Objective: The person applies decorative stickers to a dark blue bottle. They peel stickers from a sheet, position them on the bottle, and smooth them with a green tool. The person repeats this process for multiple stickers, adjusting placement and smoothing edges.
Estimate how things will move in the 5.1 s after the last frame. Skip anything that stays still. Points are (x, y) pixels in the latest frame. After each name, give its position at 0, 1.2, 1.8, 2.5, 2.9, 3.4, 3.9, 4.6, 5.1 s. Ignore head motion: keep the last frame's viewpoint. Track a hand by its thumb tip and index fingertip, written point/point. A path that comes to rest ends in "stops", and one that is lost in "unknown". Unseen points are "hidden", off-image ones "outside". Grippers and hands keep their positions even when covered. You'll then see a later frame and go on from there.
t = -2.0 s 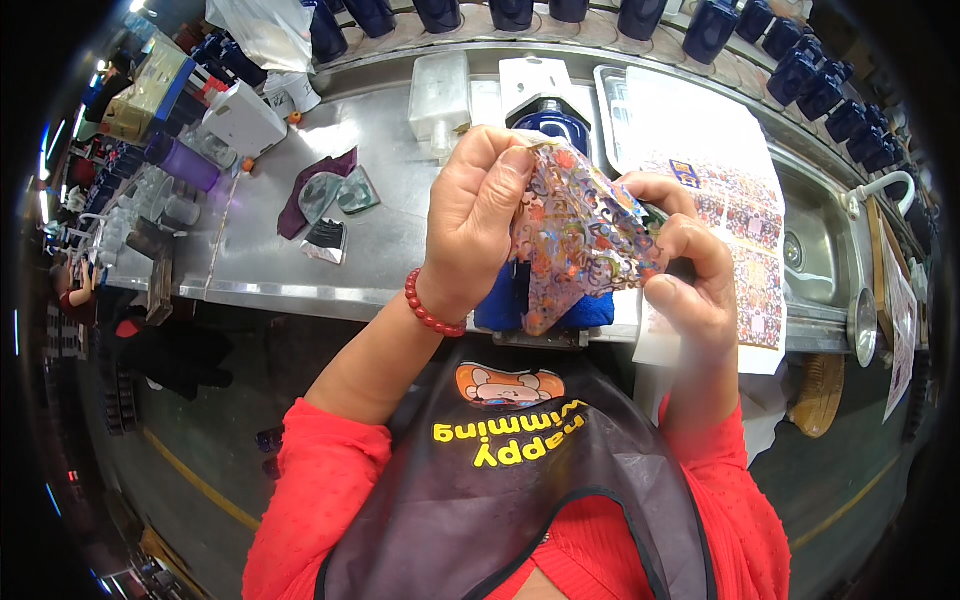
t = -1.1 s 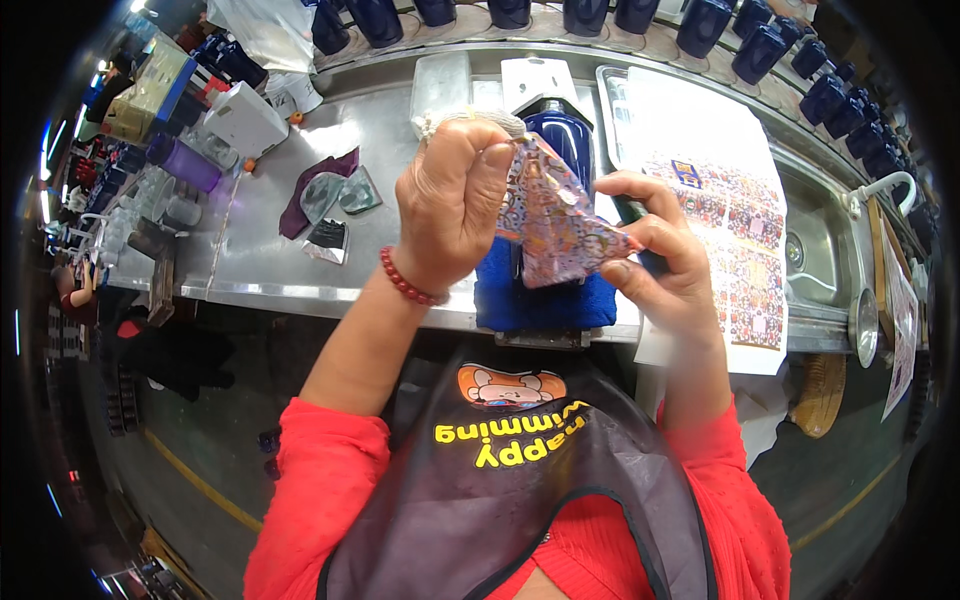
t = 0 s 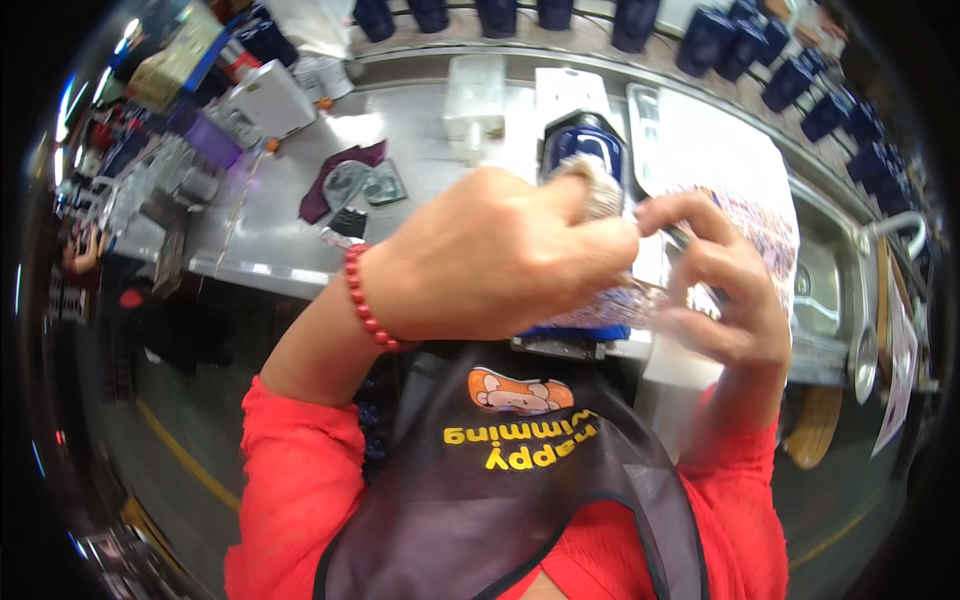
colorful floral sticker: (618, 304) hidden (705, 224) (655, 265) (638, 280) (610, 279) (598, 282) (590, 242) (589, 233)
green smoothing tool: (679, 240) hidden hidden hidden hidden hidden (694, 247) (673, 202) (670, 192)
left hand: (595, 279)/(605, 254) (558, 224)/(550, 203) (666, 251)/(658, 189) (632, 283)/(621, 265) (596, 287)/(590, 269) (576, 241)/(568, 229) (566, 236)/(562, 237) (559, 166)/(553, 175) (558, 156)/(548, 165)
right hand: (661, 327)/(680, 305) (841, 236)/(846, 236) (783, 204)/(791, 205) (701, 271)/(732, 275) (701, 273)/(721, 277) (675, 239)/(683, 237) (664, 247)/(674, 245) (639, 189)/(647, 192) (637, 181)/(644, 183)

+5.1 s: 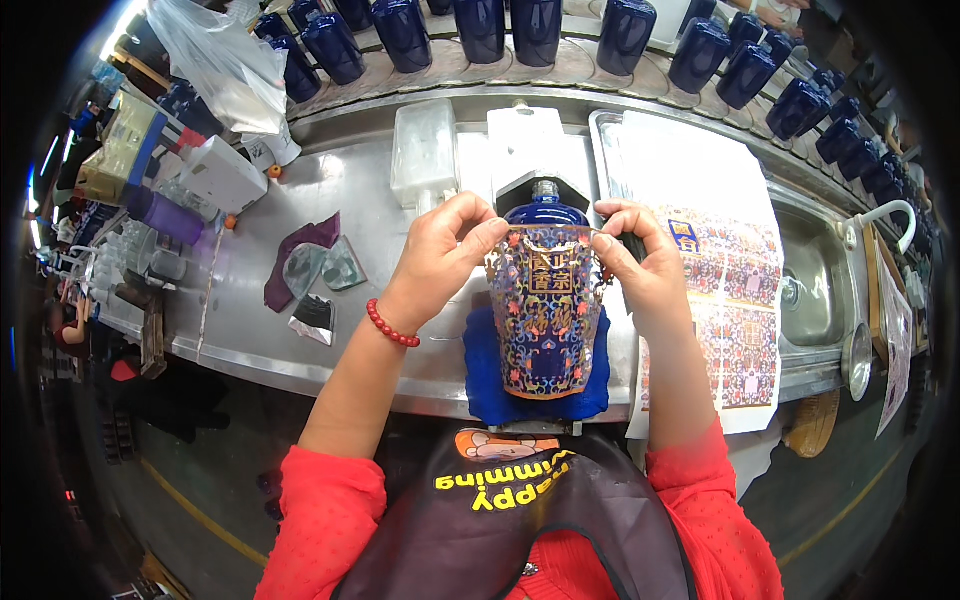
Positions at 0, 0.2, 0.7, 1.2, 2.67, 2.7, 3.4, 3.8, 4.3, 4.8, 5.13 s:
colorful floral sticker: (546, 307) (546, 303) (543, 299) (542, 301) (536, 294) (537, 295) (532, 292) (536, 291) (543, 290) (555, 290) (546, 292)
green smoothing tool: (633, 247) (628, 240) (613, 258) hidden hidden hidden hidden hidden hidden hidden (608, 296)
left hand: (503, 228)/(495, 236) (501, 219)/(493, 228) (536, 333)/(511, 237) (522, 329)/(496, 232) (523, 361)/(480, 227) (522, 374)/(482, 236) (524, 369)/(509, 259) (524, 376)/(507, 262) (534, 377)/(502, 299) (533, 396)/(520, 331) (530, 327)/(511, 257)
right hand: (594, 241)/(603, 241) (592, 235)/(599, 234) (568, 305)/(575, 244) (558, 308)/(574, 230) (563, 314)/(585, 222) (562, 317)/(583, 225) (559, 349)/(571, 252) (559, 355)/(574, 257) (564, 394)/(585, 273) (573, 386)/(603, 276) (579, 342)/(613, 239)

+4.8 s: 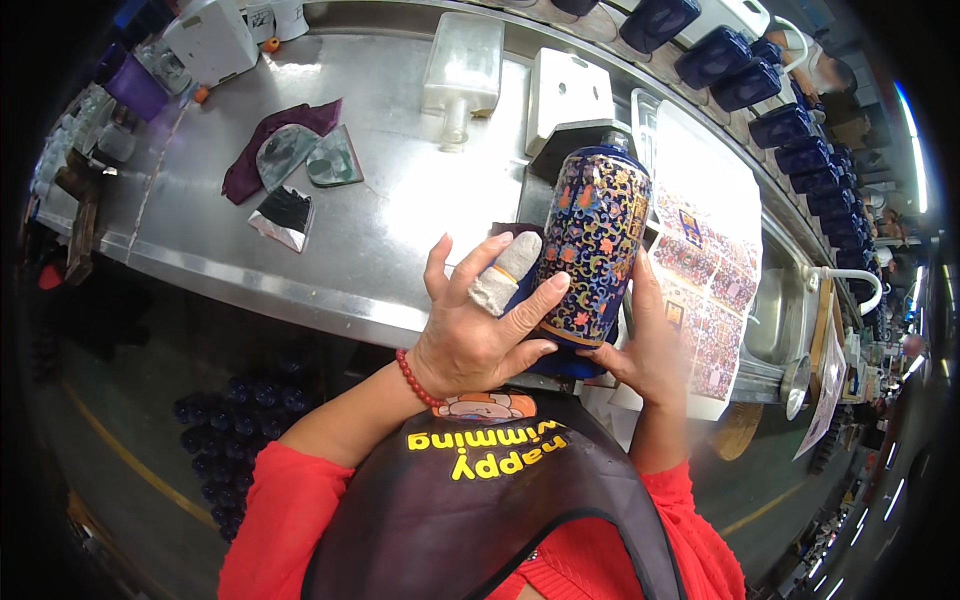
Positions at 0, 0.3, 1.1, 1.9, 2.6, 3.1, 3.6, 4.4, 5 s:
green smoothing tool: hidden (649, 272) hidden hidden hidden (635, 290) stops
left hand: (553, 352)/(557, 282) (582, 283)/(579, 206) (611, 268)/(584, 168) (614, 277)/(588, 173) (572, 300)/(570, 198) (573, 318)/(593, 214) (560, 336)/(588, 216) (558, 322)/(560, 195) (564, 332)/(582, 210)
right hand: (575, 346)/(637, 248) (617, 308)/(659, 219) unknown

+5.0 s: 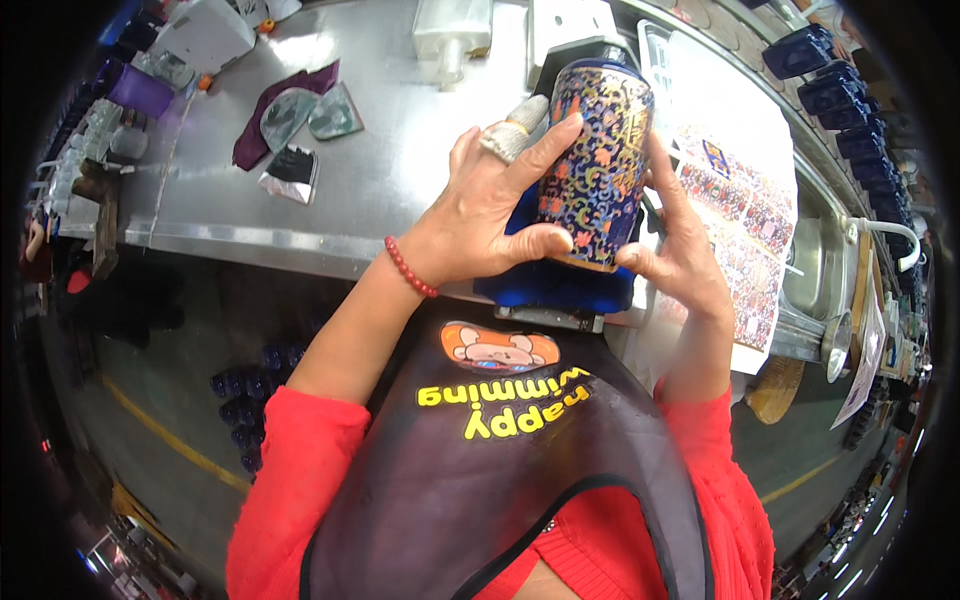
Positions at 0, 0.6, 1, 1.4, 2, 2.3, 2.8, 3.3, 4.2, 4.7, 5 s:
green smoothing tool: (651, 214) (650, 186) (646, 187) (672, 208) hidden hidden hidden (686, 164) (704, 153) (677, 173) (681, 178)
left hand: (572, 256)/(579, 123) (582, 213)/(559, 83) (580, 224)/(545, 82) (564, 283)/(535, 133) (578, 171)/(556, 79) stops
right hand: (607, 263)/(647, 133) (601, 229)/(645, 114) (601, 232)/(652, 117) (644, 257)/(686, 129) (610, 194)/(640, 115) (625, 180)/(653, 120) (646, 172)/(656, 123) (647, 140)/(651, 129) (675, 122)/(665, 135) (646, 150)/(646, 160) (650, 150)/(650, 162)

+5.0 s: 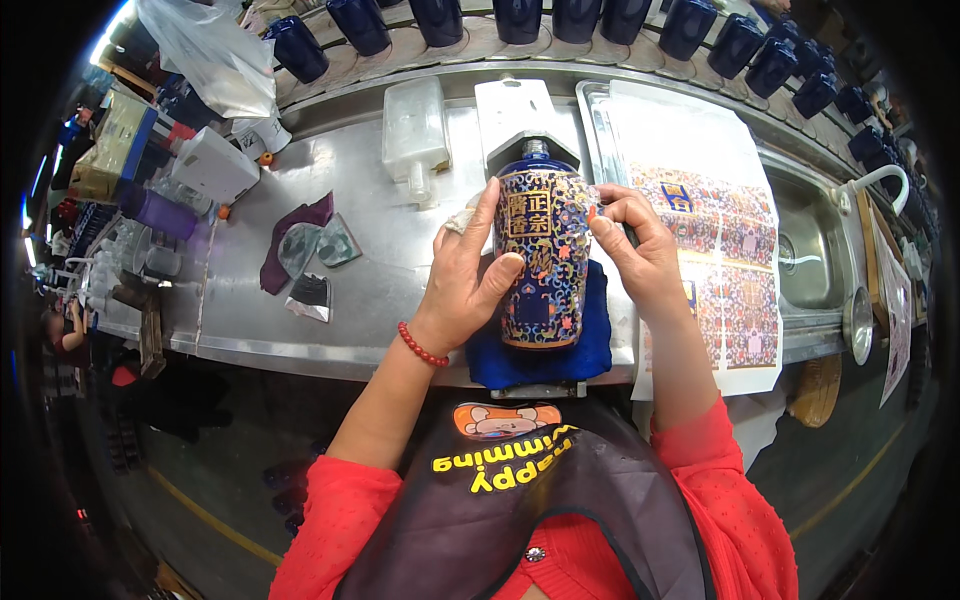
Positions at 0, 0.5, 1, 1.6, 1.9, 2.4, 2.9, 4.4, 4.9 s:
green smoothing tool: (629, 235) (630, 244) (622, 254) hidden hidden hidden hidden hidden hidden
right hand: (592, 221)/(598, 231) (591, 236)/(596, 229) (574, 282)/(608, 194) (572, 329)/(588, 234) (573, 346)/(591, 241) (572, 391)/(575, 322) (581, 379)/(577, 331) (562, 338)/(582, 266) (557, 338)/(585, 261)

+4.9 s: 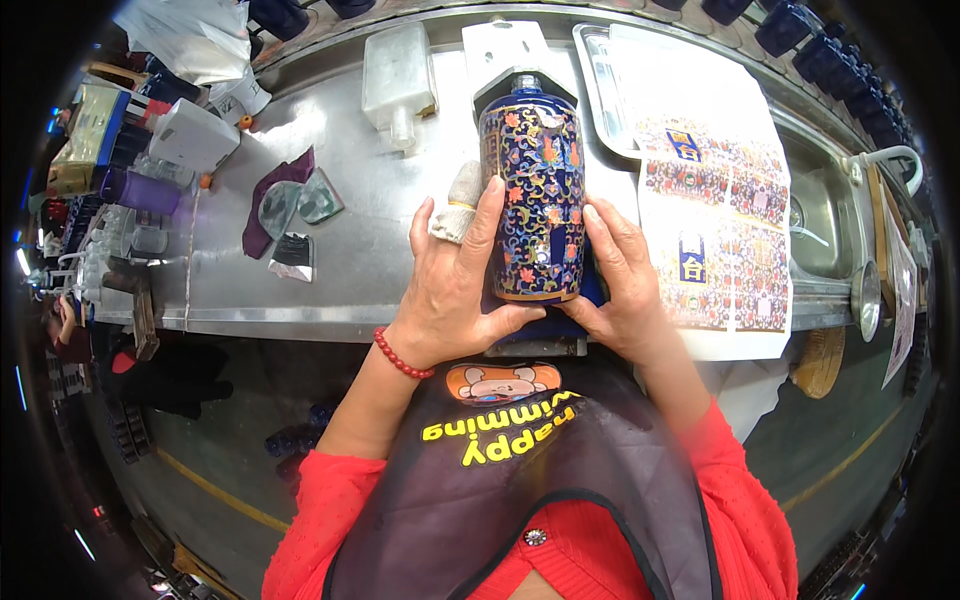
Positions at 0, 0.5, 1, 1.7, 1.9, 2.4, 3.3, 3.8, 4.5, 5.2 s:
left hand: (539, 319)/(500, 183) (532, 273)/(483, 163) (526, 258)/(478, 156) (537, 318)/(473, 187) (538, 301)/(473, 185) (549, 305)/(487, 175) (543, 323)/(477, 177) (560, 232)/(526, 130) (571, 225)/(545, 129) (510, 132)/(506, 106)
right hand: (555, 291)/(585, 207) (554, 300)/(588, 203) (561, 271)/(591, 182) (561, 267)/(589, 180) (563, 266)/(590, 180) (565, 263)/(592, 176) (566, 255)/(591, 164) (558, 249)/(574, 160) (559, 250)/(575, 160) (565, 249)/(595, 157)

